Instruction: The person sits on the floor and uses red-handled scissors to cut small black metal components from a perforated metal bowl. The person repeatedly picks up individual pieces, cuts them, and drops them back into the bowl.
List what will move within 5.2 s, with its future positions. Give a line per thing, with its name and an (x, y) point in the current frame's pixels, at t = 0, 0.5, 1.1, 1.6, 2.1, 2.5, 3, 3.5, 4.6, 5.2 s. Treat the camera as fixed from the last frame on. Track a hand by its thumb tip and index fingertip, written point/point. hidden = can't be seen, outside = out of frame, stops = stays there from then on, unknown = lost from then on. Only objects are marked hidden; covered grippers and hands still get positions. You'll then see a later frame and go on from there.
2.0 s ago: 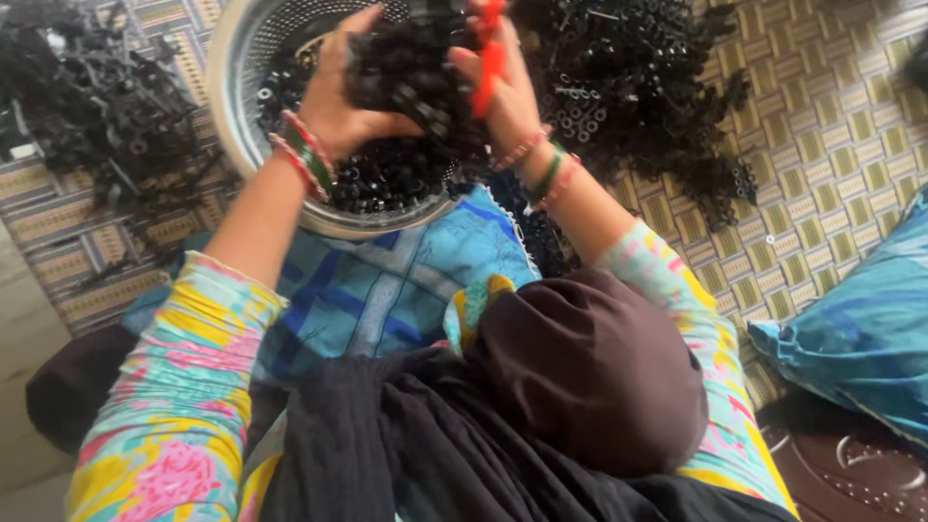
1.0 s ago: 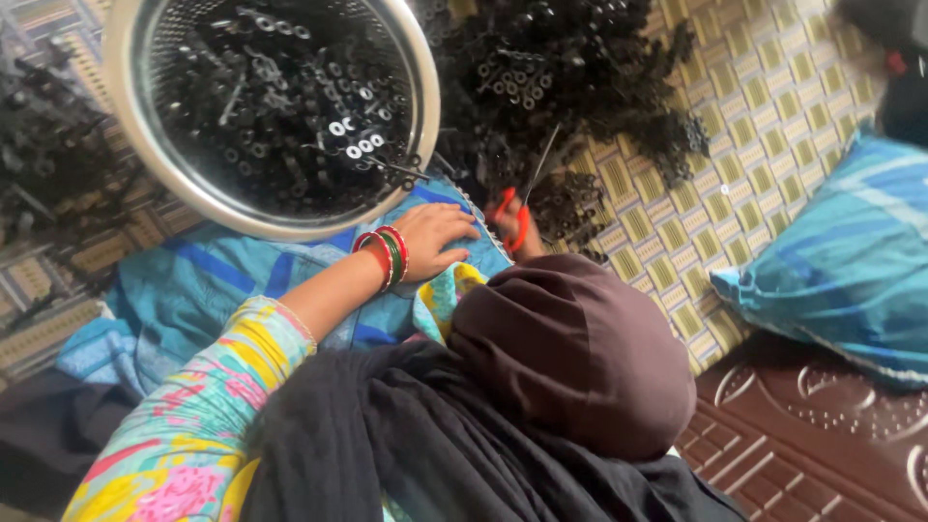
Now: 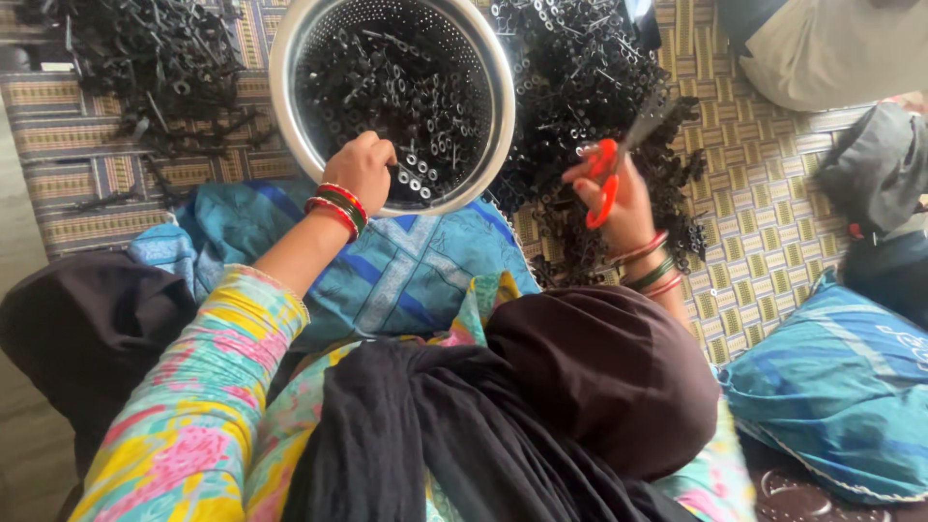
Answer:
red-handled scissors: (621, 152) (388, 148) (456, 172) (435, 196) (438, 204) (439, 201) (451, 194) (438, 206) (449, 198) (450, 195)
black strip of rings: (409, 171) (401, 170) (391, 169) (381, 162) (387, 165) (393, 176) (379, 169) (390, 162) (381, 153) hidden
left hand: (392, 149)/(400, 153) (460, 155)/(459, 149) (404, 151)/(396, 136) (405, 158)/(391, 131) (414, 172)/(403, 153) (423, 183)/(415, 157) (406, 167)/(409, 157) (410, 158)/(402, 149) (390, 159)/(392, 135) (356, 97)/(356, 34)
right hand: (572, 179)/(581, 144) (403, 193)/(389, 136) (433, 203)/(452, 207) (438, 219)/(446, 211) (437, 240)/(461, 232) (437, 234)/(460, 228) (439, 214)/(457, 239) (431, 233)/(454, 234) (441, 227)/(447, 240) (442, 221)/(439, 232)

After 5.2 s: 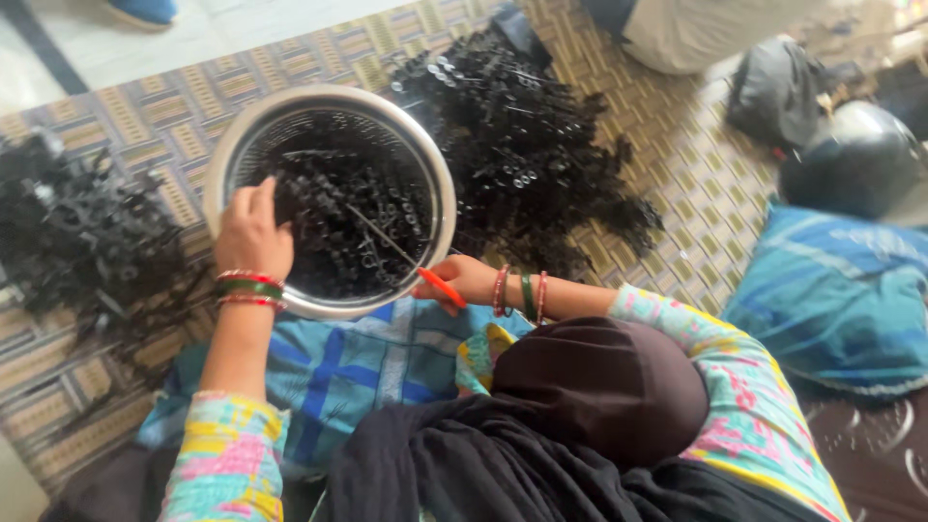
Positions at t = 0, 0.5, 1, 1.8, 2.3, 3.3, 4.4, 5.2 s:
black strip of rings: (287, 200) (286, 228) (312, 248) (346, 270) (363, 277) (341, 265) hidden hidden
left hand: (293, 211)/(273, 158) (264, 225)/(272, 212) (336, 259)/(293, 225) (377, 266)/(360, 247) (388, 279)/(381, 262) (360, 255)/(353, 247) (222, 192)/(239, 200) (329, 243)/(326, 233)
right hand: (414, 292)/(415, 300) (409, 282)/(416, 295) (414, 294)/(428, 296) (409, 308)/(418, 276) (408, 308)/(427, 285) (410, 309)/(436, 300) (409, 284)/(440, 302) (408, 289)/(424, 292)

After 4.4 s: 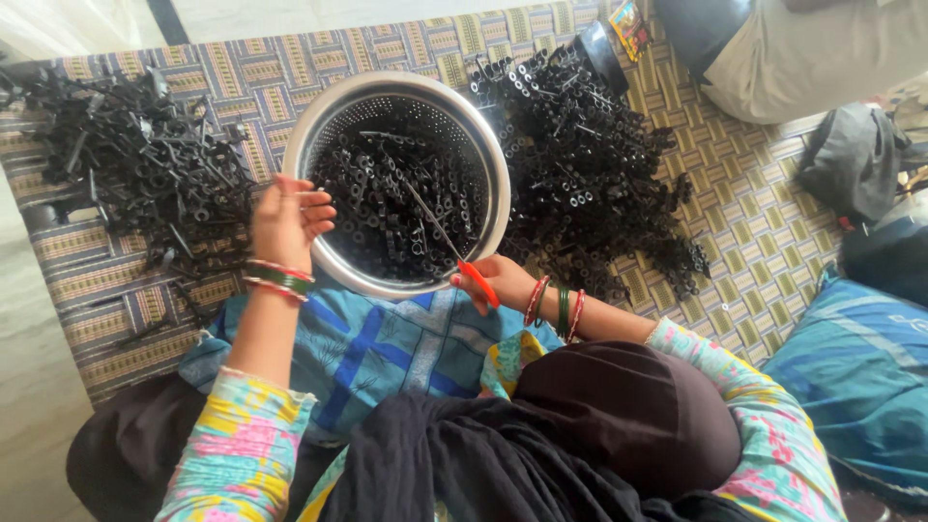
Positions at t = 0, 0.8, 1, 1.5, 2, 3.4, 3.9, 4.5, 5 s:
red-handled scissors: (455, 254) (450, 254) (453, 253) (440, 255) (443, 263) (448, 272) (451, 270) (458, 256) (463, 249)
black strip of rings: hidden (374, 233) (381, 224) (393, 243) (401, 255) (396, 253) (406, 251) hidden hidden
left hand: (303, 157)/(315, 167) (387, 223)/(386, 213) (394, 223)/(387, 210) (422, 235)/(412, 215) (430, 255)/(419, 229) (416, 242)/(409, 234) (428, 257)/(426, 239) (321, 174)/(325, 168) (357, 195)/(322, 163)
right hand: (451, 278)/(477, 302) (449, 282)/(462, 289) (449, 285)/(470, 285) (445, 284)/(464, 280) (446, 300)/(466, 283) (449, 305)/(473, 297) (453, 291)/(469, 305) (454, 284)/(474, 302) (459, 281)/(462, 292)

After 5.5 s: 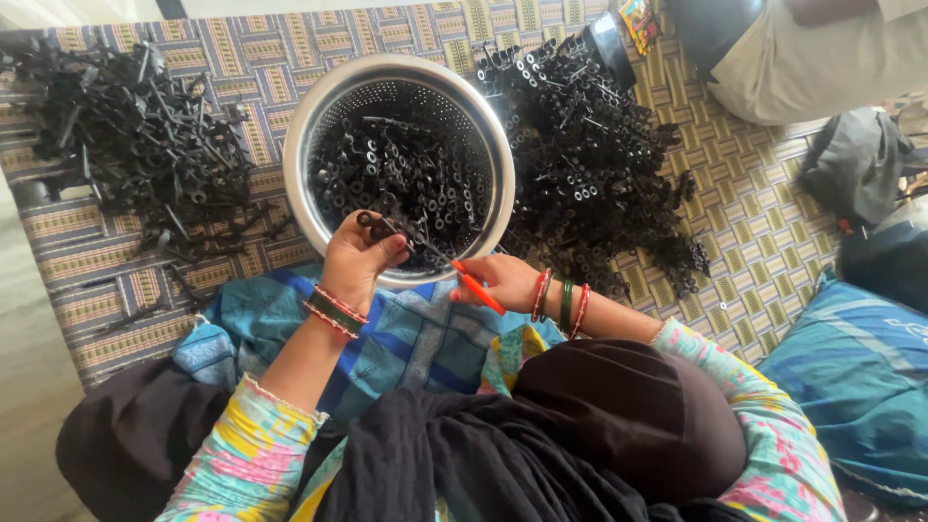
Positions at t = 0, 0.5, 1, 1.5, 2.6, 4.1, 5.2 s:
red-handled scissors: (450, 261) (443, 267) (457, 242) (458, 239) (481, 197) (436, 261) (453, 244)
black strip of rings: (387, 232) (382, 237) (345, 222) hidden hidden hidden hidden
black strip of rings: hidden hidden hidden hidden (438, 248) (394, 246) hidden
left hand: (401, 230)/(388, 213) (411, 242)/(394, 223) (378, 222)/(360, 205) (385, 217)/(379, 211) (451, 262)/(432, 236) (415, 252)/(408, 233) (413, 163)/(395, 158)
right hand: (452, 298)/(463, 285) (444, 301)/(466, 286) (453, 267)/(464, 285) (451, 263)/(461, 280) (455, 231)/(452, 234) (442, 283)/(453, 279) (447, 270)/(460, 289)

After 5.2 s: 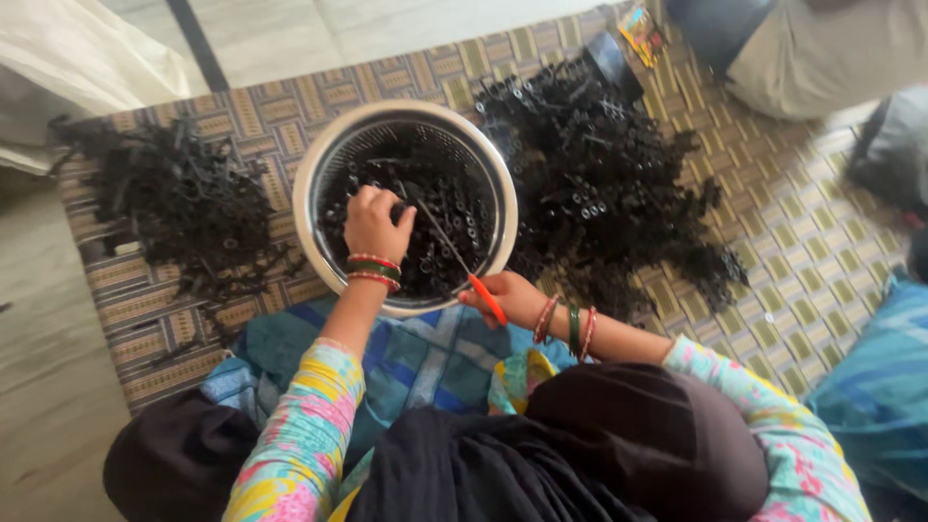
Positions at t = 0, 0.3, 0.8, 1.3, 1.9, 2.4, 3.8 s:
red-handled scissors: (467, 270) (466, 266) (462, 287) (459, 289) (459, 293) (462, 289) (470, 284)
black strip of rings: (396, 209) (364, 221) (396, 264) (406, 278) (417, 288) (390, 250) hidden
left hand: (419, 196)/(400, 193) (373, 207)/(367, 204) (416, 267)/(405, 251) (433, 282)/(423, 265) (439, 296)/(439, 281) (399, 254)/(395, 248) (373, 245)/(374, 245)
right hand: (462, 296)/(478, 314) (463, 306)/(468, 304) (465, 322)/(479, 296) (474, 311)/(473, 296) (465, 311)/(477, 311) (460, 320)/(475, 320) (464, 312)/(485, 329)

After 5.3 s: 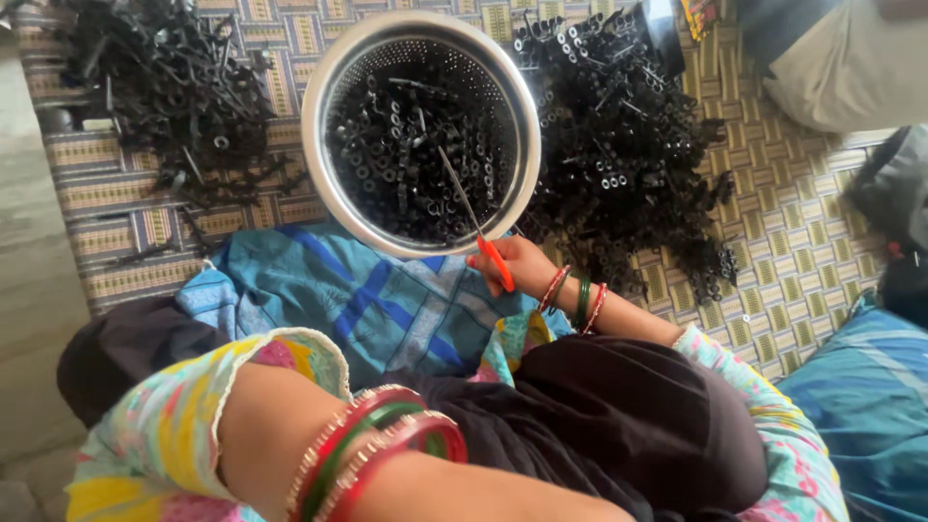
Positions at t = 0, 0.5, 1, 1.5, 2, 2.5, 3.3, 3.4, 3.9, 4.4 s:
red-handled scissors: (477, 229) (475, 230) (479, 230) (488, 220) (486, 223) (473, 243) (459, 249) (460, 249) (471, 236) (456, 251)
black strip of rings: hidden hidden hidden hidden hidden (412, 190) (417, 226) (414, 226) (404, 223) (407, 214)
right hand: (470, 261)/(490, 281) (467, 263)/(487, 281) (471, 261)/(489, 280) (480, 250)/(484, 267) (476, 253)/(484, 272) (470, 276)/(485, 255) (464, 278)/(472, 256) (465, 273)/(472, 260) (463, 261)/(485, 285) (458, 285)/(468, 268)

